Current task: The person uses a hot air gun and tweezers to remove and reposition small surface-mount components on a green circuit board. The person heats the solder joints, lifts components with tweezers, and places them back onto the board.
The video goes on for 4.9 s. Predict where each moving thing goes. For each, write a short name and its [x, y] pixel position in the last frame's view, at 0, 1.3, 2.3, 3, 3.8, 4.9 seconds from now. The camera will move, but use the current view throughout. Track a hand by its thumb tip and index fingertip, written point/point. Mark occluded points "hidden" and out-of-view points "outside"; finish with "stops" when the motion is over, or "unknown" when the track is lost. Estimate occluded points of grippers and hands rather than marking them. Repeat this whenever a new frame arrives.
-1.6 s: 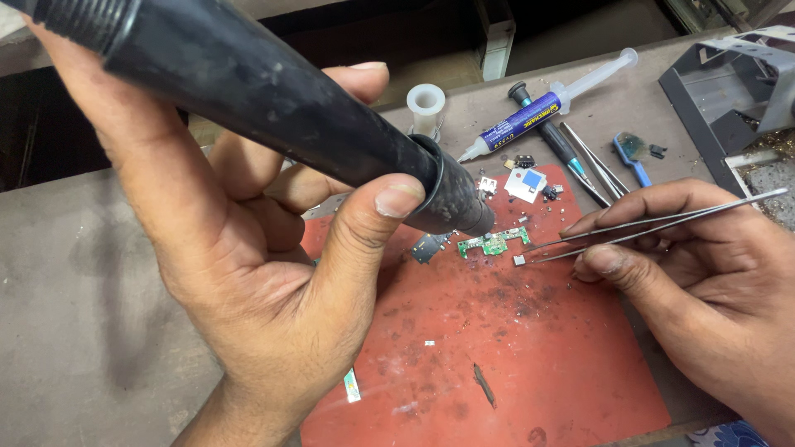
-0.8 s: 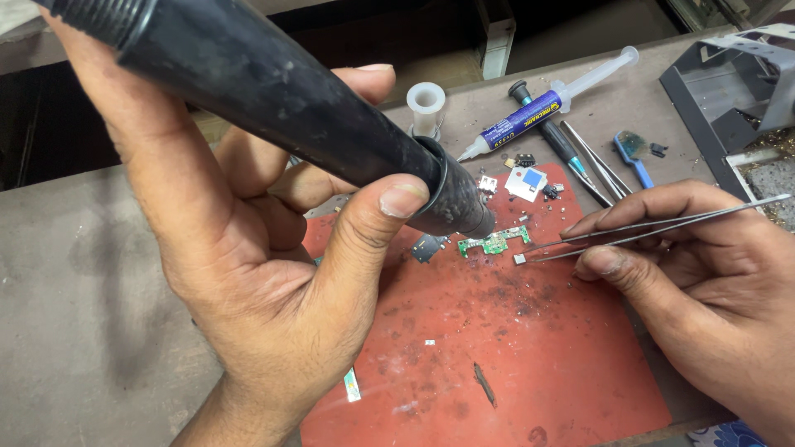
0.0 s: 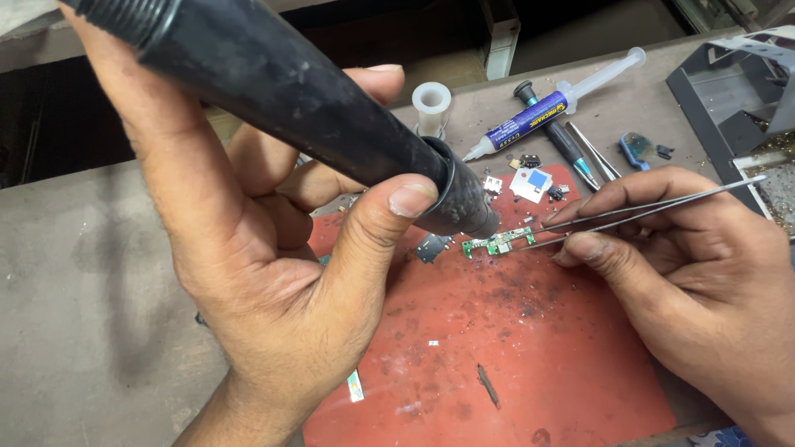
black hot air gun: [298, 106] [295, 108] [296, 105] [300, 107] [311, 111] [340, 118]
left hand: [403, 167]/[94, 24] [402, 167]/[107, 33] [407, 171]/[107, 27] [406, 173]/[114, 41] [418, 175]/[125, 35] [431, 185]/[170, 29]

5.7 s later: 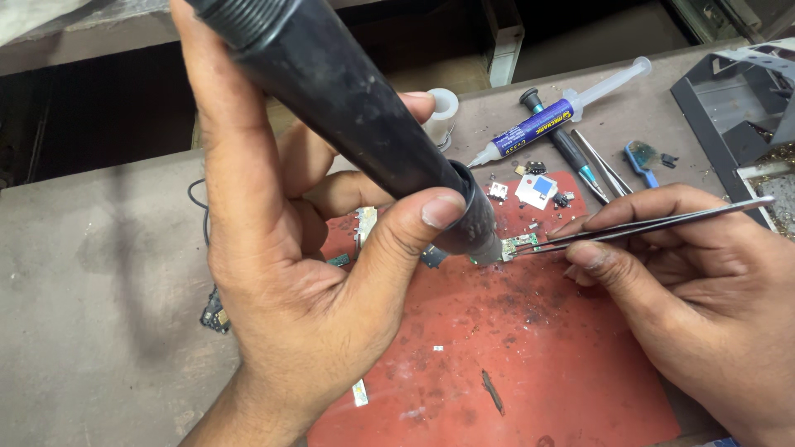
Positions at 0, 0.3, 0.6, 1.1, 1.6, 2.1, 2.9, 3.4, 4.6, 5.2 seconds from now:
black hot air gun: [348, 112] [335, 108] [341, 110] [343, 112] [345, 113] [349, 116] [356, 116] [349, 115] [414, 67] [474, 47]
long metal tweezers: [643, 227] [645, 227] [644, 228] [644, 227] [646, 225] [647, 225] [643, 225] [650, 222] [658, 210] [661, 202]
left hand: [442, 177]/[188, 19] [429, 169]/[166, 19] [429, 166]/[174, 16] [429, 169]/[190, 23] [431, 172]/[188, 19] [435, 175]/[190, 23] [447, 183]/[205, 24] [446, 182]/[193, 30] [483, 131]/outside [514, 64]/outside
right hand: [588, 245]/[592, 224] [587, 245]/[594, 220] [586, 247]/[592, 221] [589, 245]/[593, 224] [588, 241]/[594, 215] [589, 244]/[594, 219] [583, 244]/[590, 218] [588, 242]/[599, 218] [606, 233]/[609, 199] [608, 229]/[608, 196]

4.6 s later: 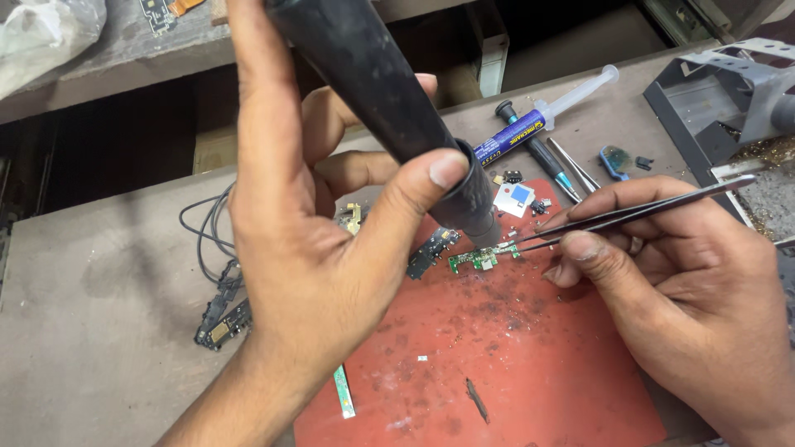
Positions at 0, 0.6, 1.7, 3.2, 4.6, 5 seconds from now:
black hot air gun: [379, 93] [439, 71] [451, 69] [455, 67] [413, 87] [404, 84]
long metal tweezers: [627, 215] [630, 207] [618, 210] [604, 220] [603, 225] [604, 227]
left hand: [445, 149]/outside [475, 85]/outside [497, 70]/outside [494, 80]/outside [455, 112]/outside [443, 116]/outside
right hand: [581, 238]/[582, 206] [582, 234]/[581, 203] [570, 236]/[571, 211] [556, 250]/[558, 219] stops

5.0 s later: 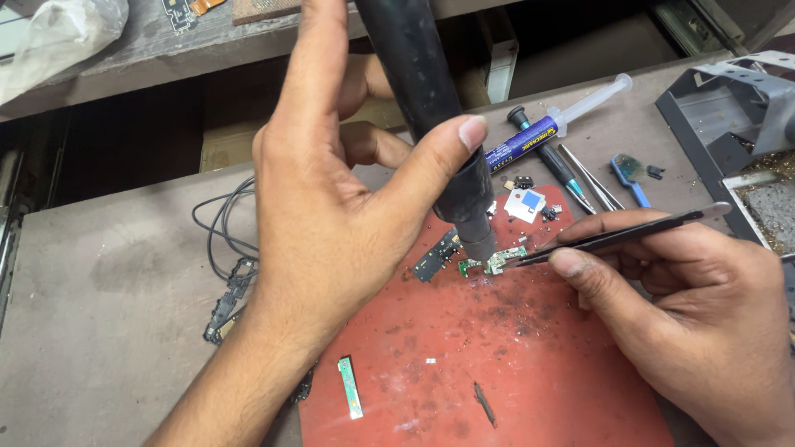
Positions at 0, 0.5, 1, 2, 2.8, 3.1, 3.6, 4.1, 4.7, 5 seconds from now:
black hot air gun: [422, 89] [353, 112] [333, 122] stops
left hand: [461, 121]/outside [430, 165]/outside [420, 177]/[205, 21] [423, 182]/[205, 18] [421, 178]/[207, 15] [427, 179]/[213, 18] [430, 183]/[212, 18] [425, 179]/[207, 17] [424, 176]/[203, 12] [425, 178]/[201, 20]

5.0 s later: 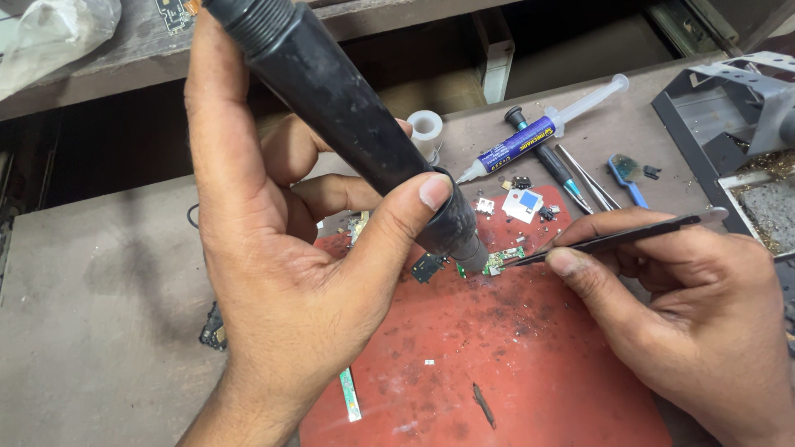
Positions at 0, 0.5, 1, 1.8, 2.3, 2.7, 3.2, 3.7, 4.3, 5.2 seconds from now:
black hot air gun: [338, 117] [339, 115] [342, 116] [333, 112] [318, 101] [294, 88] [291, 92] [298, 101] [307, 103] [309, 103]
long metal tweezers: [614, 238] [614, 237] [612, 239] [612, 236] [666, 213] [684, 188] [688, 166] [671, 160] [683, 167] [679, 171]
left hand: [426, 171]/[206, 15] [429, 173]/[211, 14] [430, 175]/[213, 10] [426, 173]/[206, 3] [417, 146]/outside [412, 135]/outside [400, 135]/[114, 1] [406, 136]/[120, 6] [414, 134]/outside [415, 145]/[157, 14]
right hand: [564, 262]/[562, 237] [563, 262]/[562, 234] [562, 264]/[561, 236] [559, 263]/[561, 230] [612, 233]/[609, 204] [628, 206]/[634, 172] [635, 187]/[644, 158] [611, 184]/[613, 160] [634, 188]/[638, 160] [627, 193]/[629, 167]

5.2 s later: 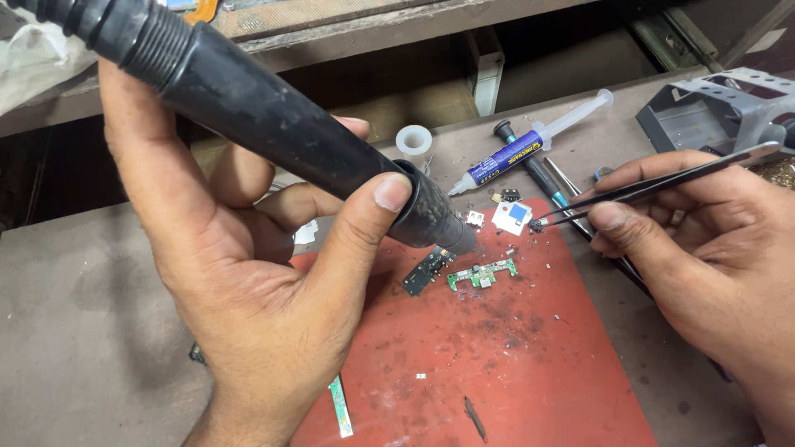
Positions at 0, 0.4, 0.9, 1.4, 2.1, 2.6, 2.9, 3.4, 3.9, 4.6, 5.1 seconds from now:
black hot air gun: [281, 129] [284, 130] [282, 131] [282, 130] [279, 130] [247, 124] [255, 128] [260, 128] [262, 130] [266, 135] [271, 137]
long metal tweezers: [655, 185] [641, 191] [630, 169] [642, 172] [610, 164] [596, 168] [629, 166] [628, 181] [637, 191] [627, 207] [633, 212]
left hand: [385, 169]/[131, 47] [383, 171]/[133, 50] [385, 171]/[132, 43] [383, 173]/[134, 46] [385, 169]/[127, 40] [368, 162]/[61, 60] [370, 170]/[74, 49] [374, 162]/[87, 41] [368, 173]/[99, 62] [377, 169]/[111, 49] [377, 177]/[128, 54]
right hand: [605, 207]/[607, 180] [593, 216]/[590, 190] [579, 198]/[576, 185] [590, 206]/[590, 195] [565, 200]/[564, 172] [562, 194]/[563, 167] [575, 193]/[582, 174] [575, 209]/[577, 188] [582, 220]/[584, 195] [580, 235]/[576, 212] [584, 239]/[584, 213]

